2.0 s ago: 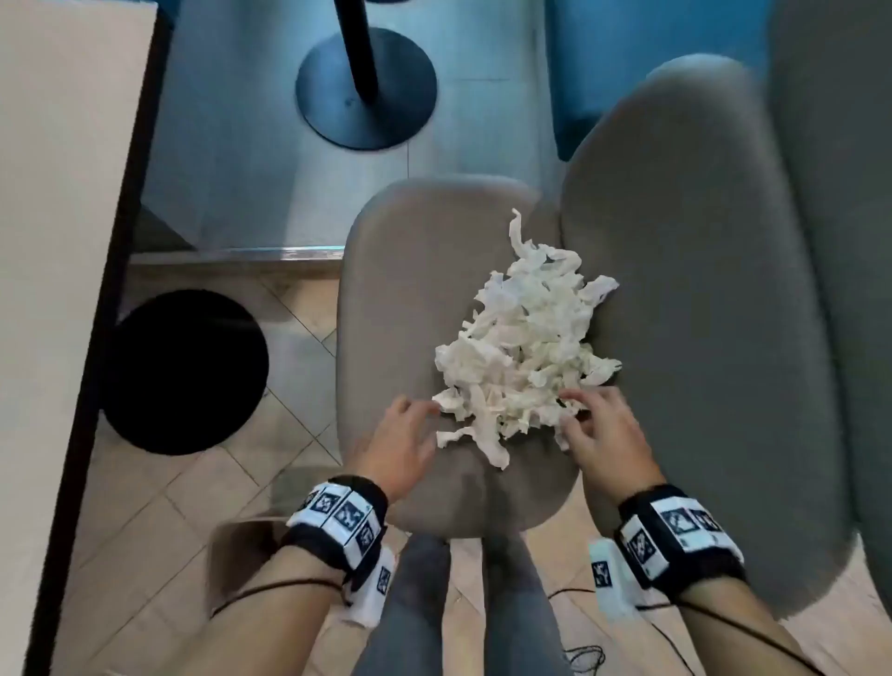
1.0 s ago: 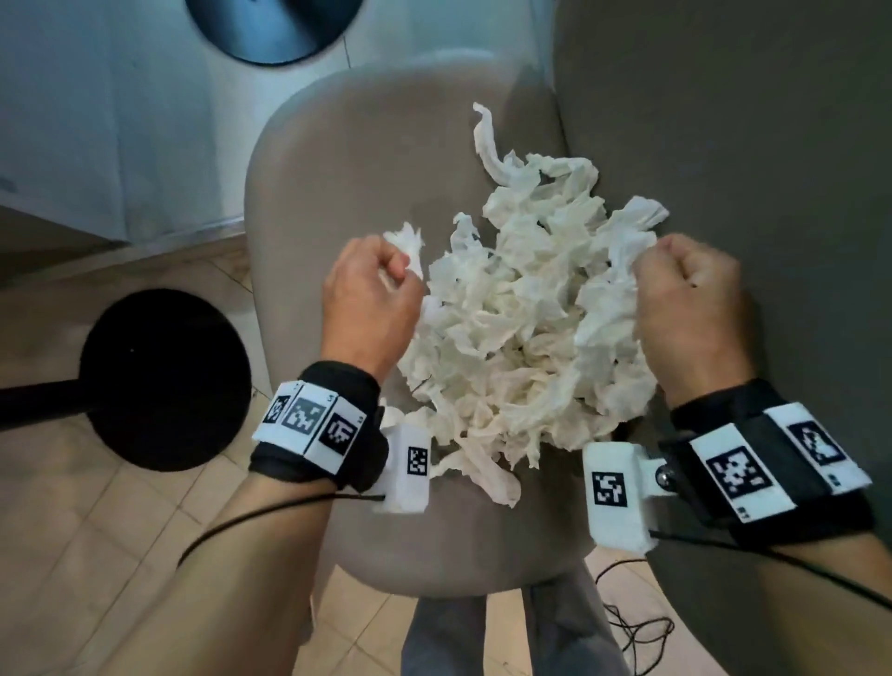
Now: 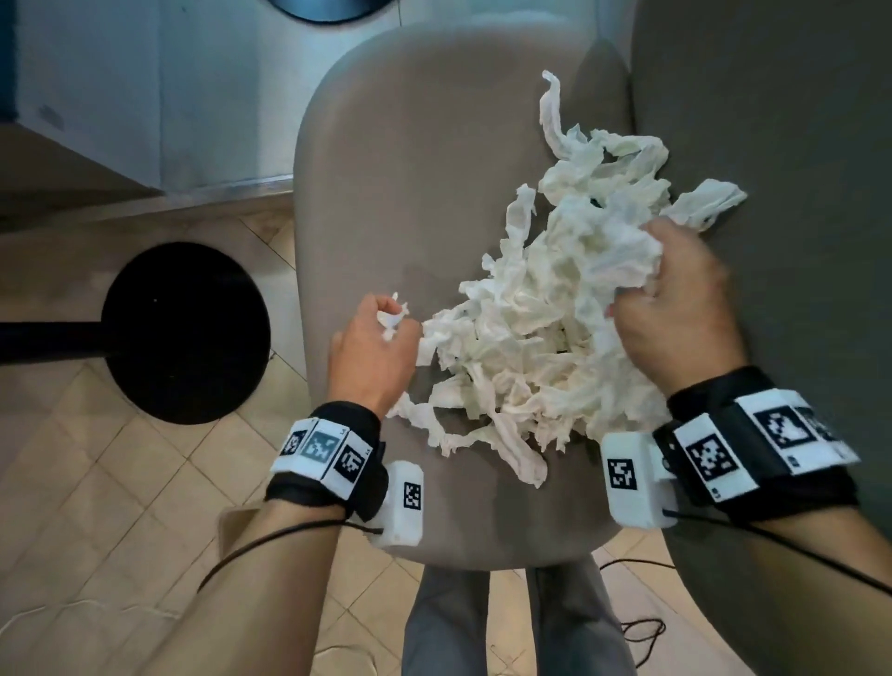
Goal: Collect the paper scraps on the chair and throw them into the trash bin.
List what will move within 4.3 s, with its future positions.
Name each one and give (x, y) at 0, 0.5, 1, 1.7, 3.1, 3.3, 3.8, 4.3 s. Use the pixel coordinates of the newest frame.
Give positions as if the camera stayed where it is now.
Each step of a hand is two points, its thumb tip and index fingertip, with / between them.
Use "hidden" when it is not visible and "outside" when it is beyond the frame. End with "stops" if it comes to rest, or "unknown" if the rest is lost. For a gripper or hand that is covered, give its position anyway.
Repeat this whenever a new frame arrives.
bunch of white paper scraps: (392, 319) (385, 327) (391, 422) (393, 375) (419, 401) (415, 415) (425, 451) (270, 622)
bunch of white paper scraps: (623, 258) (566, 282) (564, 307) (576, 306) (630, 296) (634, 295) (624, 286) (367, 504)
left hand: (406, 318)/(406, 309) (415, 337)/(408, 345) (417, 445)/(409, 400) (408, 381)/(406, 367) (417, 401)/(430, 354) (414, 387)/(425, 375) (435, 454)/(420, 403) (275, 587)/(335, 578)
right hand: (625, 289)/(615, 243) (555, 296)/(581, 313) (577, 315)/(560, 270) (575, 316)/(573, 305) (617, 318)/(591, 299) (613, 313)/(588, 312) (596, 241)/(577, 298) (314, 384)/(406, 431)

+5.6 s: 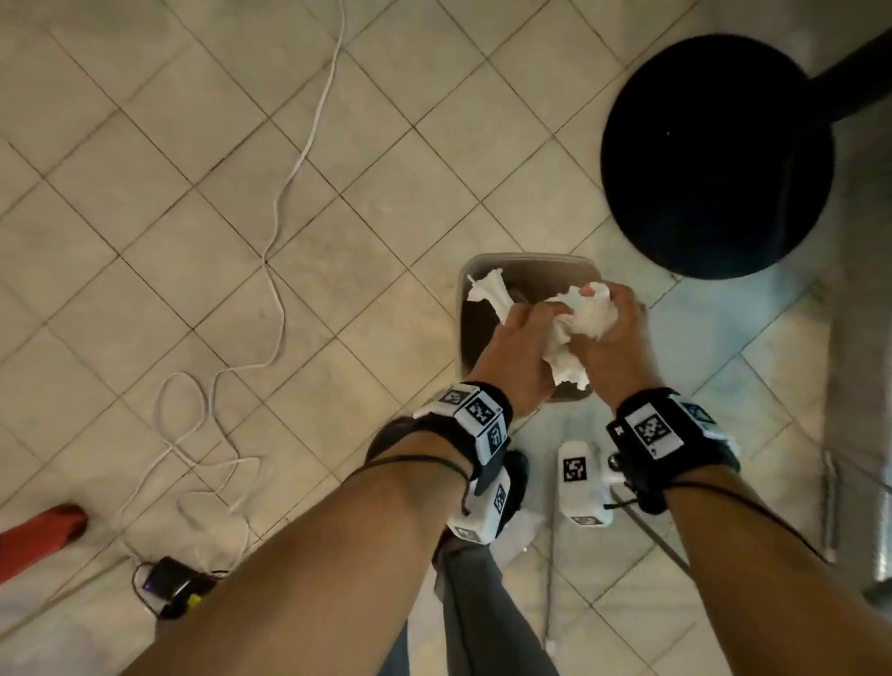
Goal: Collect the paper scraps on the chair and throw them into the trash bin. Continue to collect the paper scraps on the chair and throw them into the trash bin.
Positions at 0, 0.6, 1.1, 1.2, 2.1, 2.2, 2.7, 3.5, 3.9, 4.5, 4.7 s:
bunch of white paper scraps: (496, 295) (509, 325) hidden hidden hidden hidden hidden hidden hidden hidden hidden
bunch of white paper scraps: (583, 321) (539, 329) hidden hidden hidden hidden hidden hidden hidden hidden hidden
left hand: (549, 373)/(560, 317) (481, 419)/(495, 384) unknown
right hand: (568, 337)/(586, 291) (576, 471)/(562, 433) unknown

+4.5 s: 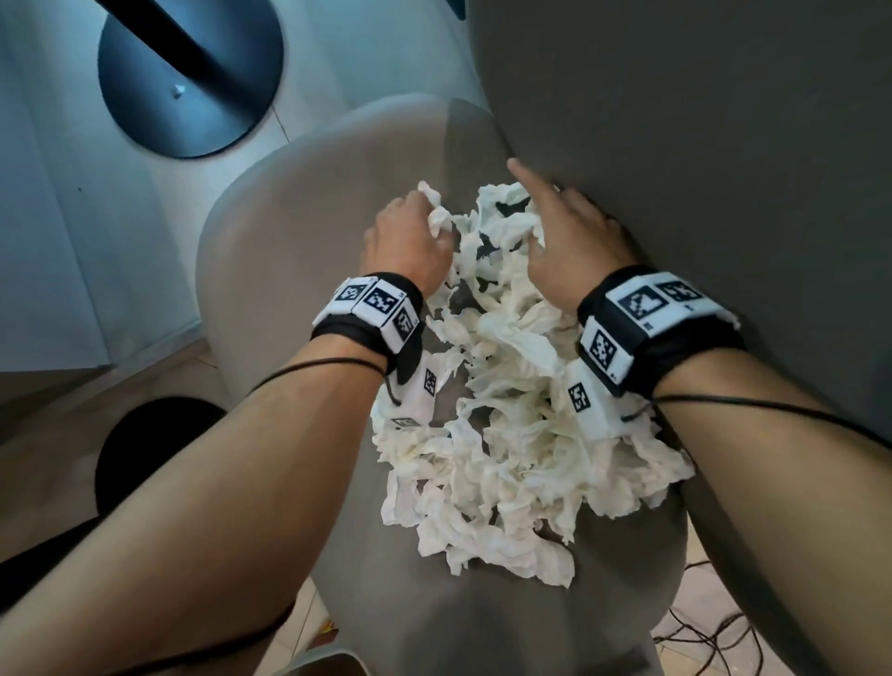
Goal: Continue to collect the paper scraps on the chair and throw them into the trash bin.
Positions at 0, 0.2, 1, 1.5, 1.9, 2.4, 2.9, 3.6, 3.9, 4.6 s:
bunch of white paper scraps: (436, 216) (404, 252) (407, 405) (379, 416) (290, 476) (299, 536) (330, 590) outside outside outside
bunch of white paper scraps: (527, 227) (510, 235) (538, 311) (529, 335) (539, 354) (601, 325) (629, 345) outside outside outside
left hand: (445, 221)/(431, 214) (384, 237)/(387, 266) (412, 401)/(404, 420) (385, 419)/(378, 415) (314, 455)/(320, 477) (317, 508)/(312, 488) (256, 531)/(340, 566) outside outside outside
right hand: (543, 238)/(515, 159) (534, 244)/(530, 241) (541, 315)/(503, 286) (513, 342)/(522, 358) (520, 382)/(547, 346) (603, 361)/(605, 341) (597, 352)/(624, 364) outside/(434, 668) outside outside

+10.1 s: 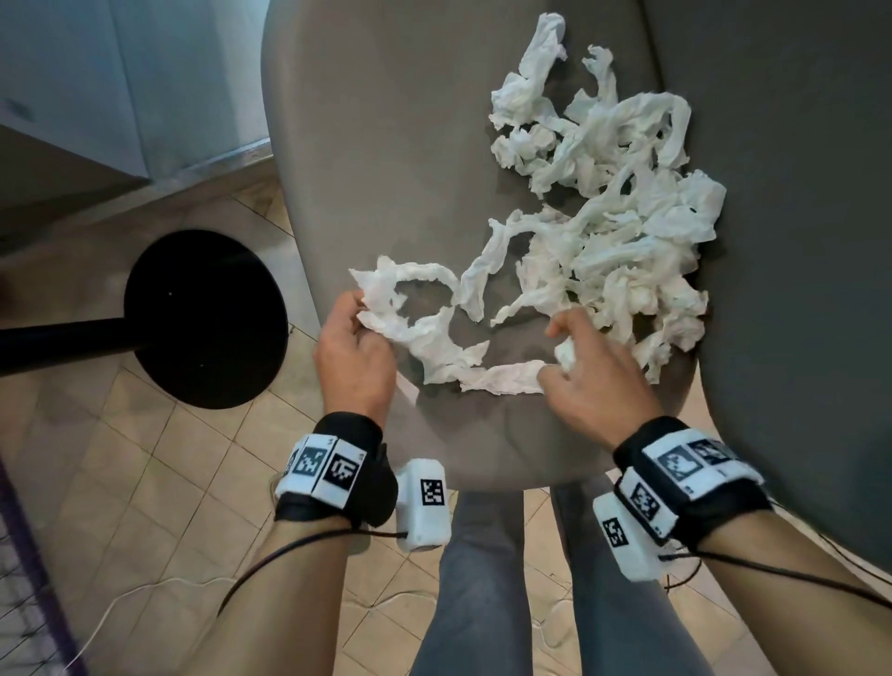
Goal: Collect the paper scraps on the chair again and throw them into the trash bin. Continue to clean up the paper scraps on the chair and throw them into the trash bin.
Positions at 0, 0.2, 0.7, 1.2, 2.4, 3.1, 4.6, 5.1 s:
bunch of white paper scraps: (404, 323) (412, 345) (467, 361) (414, 417) outside (299, 600) hidden hidden
bunch of white paper scraps: (562, 357) (533, 379) (526, 325) (393, 272) (386, 617) (288, 575) hidden hidden
left hand: (377, 329)/(393, 306) (377, 322)/(384, 351) (477, 381)/(462, 382) (400, 410)/(412, 425) outside (313, 607)/(296, 592) unknown
right hand: (554, 370)/(549, 339) (525, 386)/(540, 374) (519, 330)/(510, 329) (409, 291)/(415, 281) (406, 609)/(380, 645) (281, 585)/(303, 569) unknown

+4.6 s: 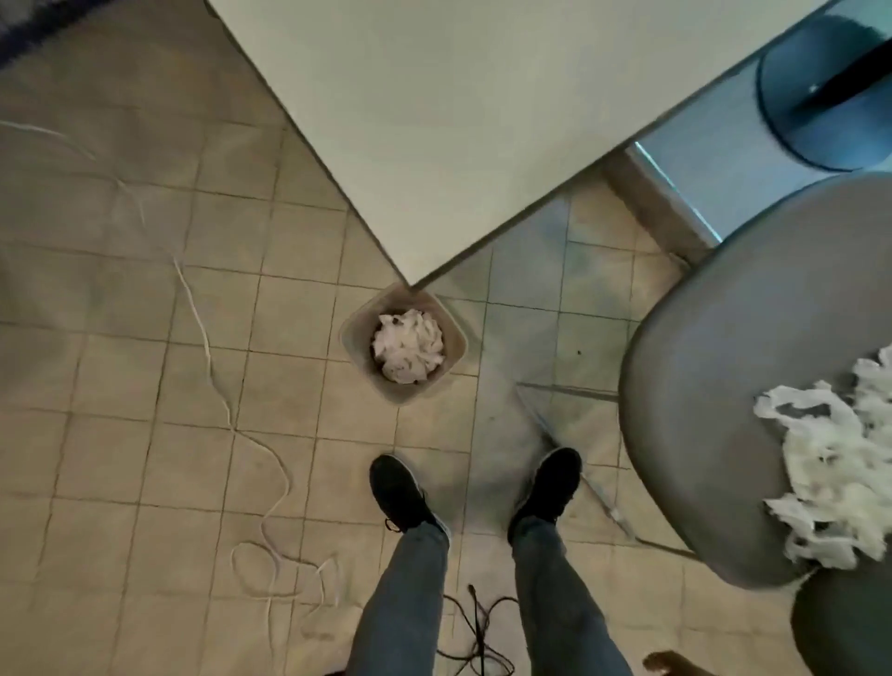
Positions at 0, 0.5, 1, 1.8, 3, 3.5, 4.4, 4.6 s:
small bunch of white paper scraps: hidden (775, 402) (775, 402) (781, 398) (841, 405) (762, 440) (787, 460) (802, 450)
bunch of white paper scraps: hidden (829, 518) (829, 518) (825, 522) outside (822, 509) (875, 550) (882, 552)

